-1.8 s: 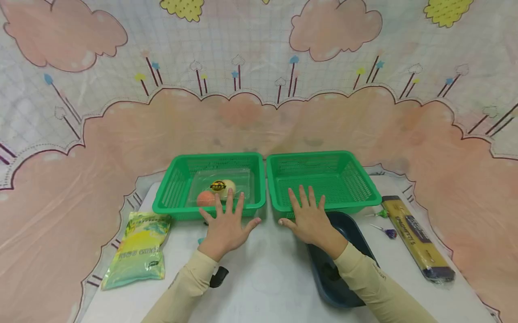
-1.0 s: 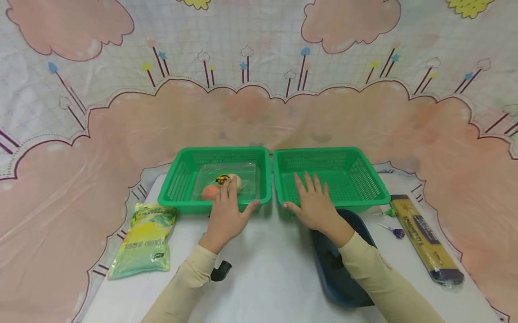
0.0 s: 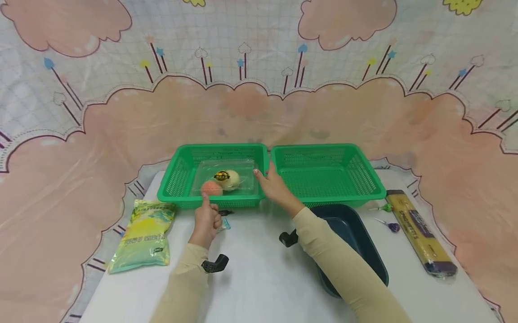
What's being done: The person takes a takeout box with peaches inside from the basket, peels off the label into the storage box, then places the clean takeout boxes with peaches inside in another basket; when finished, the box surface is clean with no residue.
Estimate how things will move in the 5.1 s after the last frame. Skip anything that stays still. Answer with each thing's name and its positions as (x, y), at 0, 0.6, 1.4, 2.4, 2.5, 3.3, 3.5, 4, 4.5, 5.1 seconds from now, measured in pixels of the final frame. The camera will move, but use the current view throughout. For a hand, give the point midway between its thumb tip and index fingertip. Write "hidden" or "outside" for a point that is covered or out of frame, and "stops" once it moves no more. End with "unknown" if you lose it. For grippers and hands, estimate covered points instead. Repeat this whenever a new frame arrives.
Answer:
clear plastic takeout box with peaches: (224, 178) (224, 178) (225, 176) (219, 175) (219, 176) (225, 163) (230, 162) (242, 167) (250, 179) (263, 203)
black and gold label sticker: (222, 176) (222, 176) (221, 175) (217, 174) (216, 173) (222, 157) (228, 156) (240, 161) (249, 174) (261, 198)
right hand: (258, 162) (246, 167) (246, 170) (246, 171) (245, 170) (250, 157) (260, 155) (269, 169) (281, 178) (294, 200)

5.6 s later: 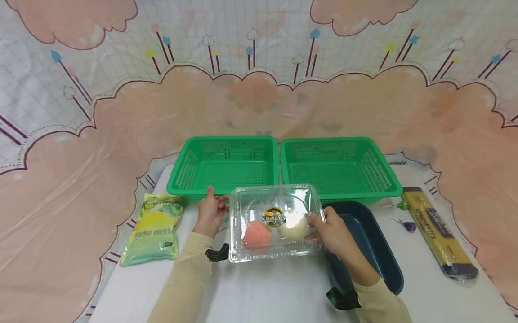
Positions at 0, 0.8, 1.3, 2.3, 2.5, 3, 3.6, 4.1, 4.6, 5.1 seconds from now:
clear plastic takeout box with peaches: (276, 223) (279, 230) stops
black and gold label sticker: (274, 217) (276, 228) stops
left hand: (210, 189) (211, 189) (211, 189) (210, 190) (208, 191) (223, 198) (238, 204) (240, 207) stops
right hand: (307, 217) (309, 229) (308, 229) (308, 225) (308, 225) (307, 225) (306, 226) (306, 222) (304, 201) (275, 200)

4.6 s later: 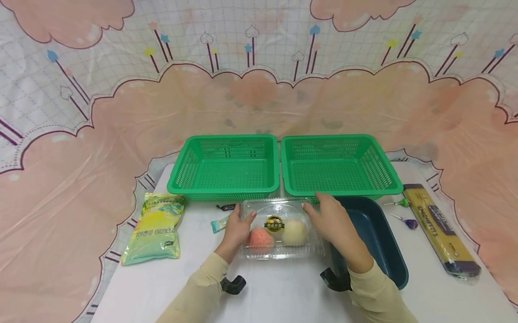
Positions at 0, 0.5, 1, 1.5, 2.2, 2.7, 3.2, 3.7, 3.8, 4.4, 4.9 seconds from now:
black and gold label sticker: (274, 224) (274, 224) (274, 224) (273, 224) (274, 225) (273, 225) (274, 224) (274, 224) (273, 223) (301, 206) (322, 207)
right hand: (304, 199) (275, 198) (265, 213) (271, 219) (272, 216) (272, 216) (272, 216) (270, 218) (271, 216) (299, 200) (319, 201)

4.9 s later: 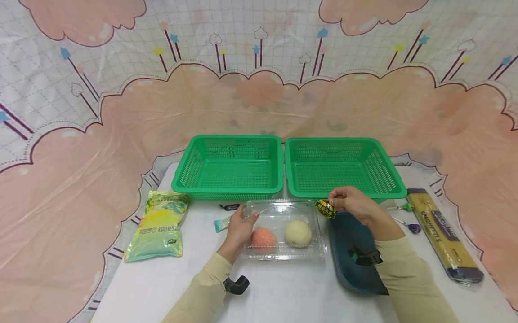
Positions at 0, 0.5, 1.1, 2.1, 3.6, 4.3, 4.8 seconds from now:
black and gold label sticker: (325, 209) (341, 215) (348, 227) (349, 231) stops
right hand: (323, 202) (339, 209) (347, 219) (349, 226) (335, 224) (387, 134) (411, 161)

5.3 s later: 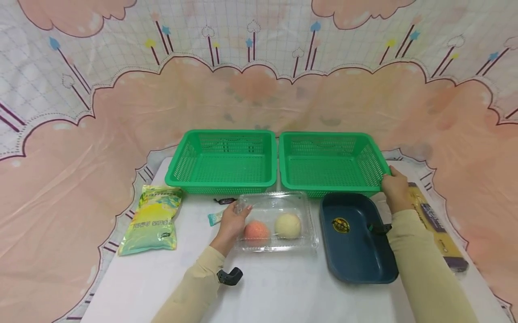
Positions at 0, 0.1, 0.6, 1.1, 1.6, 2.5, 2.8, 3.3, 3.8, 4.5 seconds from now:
clear plastic takeout box with peaches: (274, 222) (274, 221) (274, 222) (276, 224) (271, 218) (301, 170) (314, 164) (320, 160) (323, 162) (326, 168)
left hand: (238, 203) (238, 203) (238, 204) (238, 206) (232, 203) (257, 152) (268, 143) (282, 141) (287, 146) (296, 162)

